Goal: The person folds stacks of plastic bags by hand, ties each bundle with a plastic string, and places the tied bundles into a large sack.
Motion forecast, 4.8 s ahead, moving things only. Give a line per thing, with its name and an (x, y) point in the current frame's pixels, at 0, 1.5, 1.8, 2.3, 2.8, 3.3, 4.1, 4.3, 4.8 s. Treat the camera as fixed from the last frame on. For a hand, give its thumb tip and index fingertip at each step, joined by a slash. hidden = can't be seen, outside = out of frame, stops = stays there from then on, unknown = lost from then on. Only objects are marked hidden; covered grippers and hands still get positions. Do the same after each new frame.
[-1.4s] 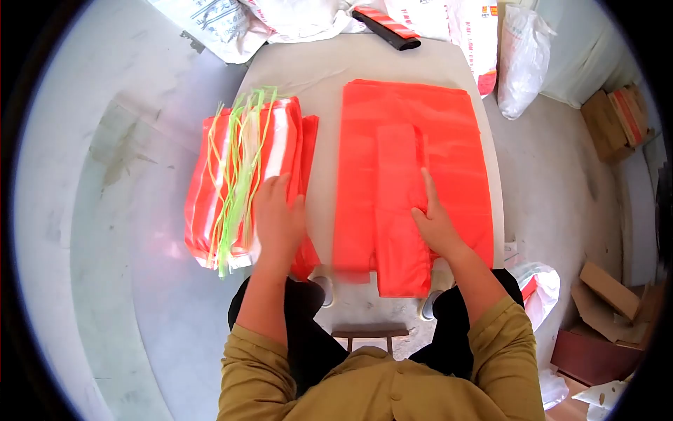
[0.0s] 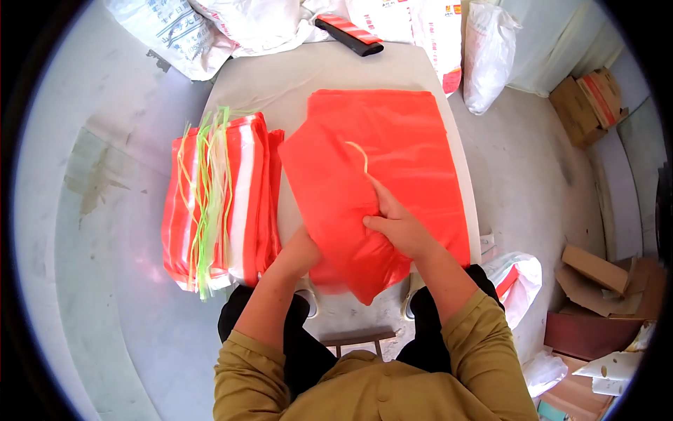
folded bundle of red plastic bags: (339, 208) (370, 226) (367, 226) (362, 224) stops
yellow-green plastic string: (362, 156) (348, 216) (346, 214) (342, 212) (348, 226) (341, 226) (337, 221) (359, 219) (338, 218)
left hand: (342, 229)/(342, 211) (344, 219)/(345, 215) (341, 223)/(343, 216) (338, 221)/(335, 221) (343, 224)/(341, 225) (327, 226)/(322, 223) (337, 239)/(342, 240) (334, 227)/(341, 220) (338, 223)/(336, 225)
right hand: (364, 219)/(360, 177) (363, 215)/(352, 205) (347, 227)/(346, 224) (346, 218)/(348, 215) (354, 229)/(354, 227) (359, 221)/(361, 222) (343, 235)/(346, 230) (342, 232)/(347, 229) (347, 225)/(343, 221)

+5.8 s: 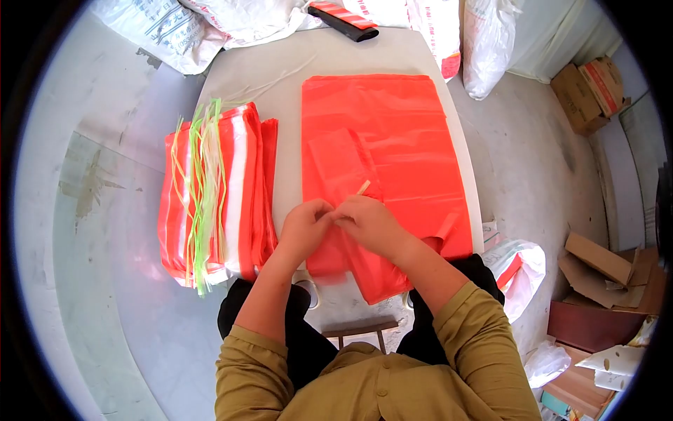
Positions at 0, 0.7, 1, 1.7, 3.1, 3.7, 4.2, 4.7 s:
folded bundle of red plastic bags: (357, 215) (360, 217) (339, 220) (347, 226) (487, 291) (492, 289) stops
yellow-green plastic string: (360, 192) (344, 218) (342, 219) (347, 224) (488, 293) (494, 288) stops
left hand: (333, 215)/(331, 215) (333, 218)/(323, 198) (328, 208)/(334, 196) (321, 192)/(316, 178) (236, 262)/(263, 244) (246, 259)/(273, 241) (245, 268)/(272, 248) (215, 279)/(235, 257)
right hand: (340, 222)/(335, 215) (371, 209)/(379, 167) (352, 218)/(351, 177) (363, 258)/(364, 221) (477, 305)/(484, 295) (475, 309)/(482, 299) (470, 315)/(484, 311) (466, 308)/(474, 292)

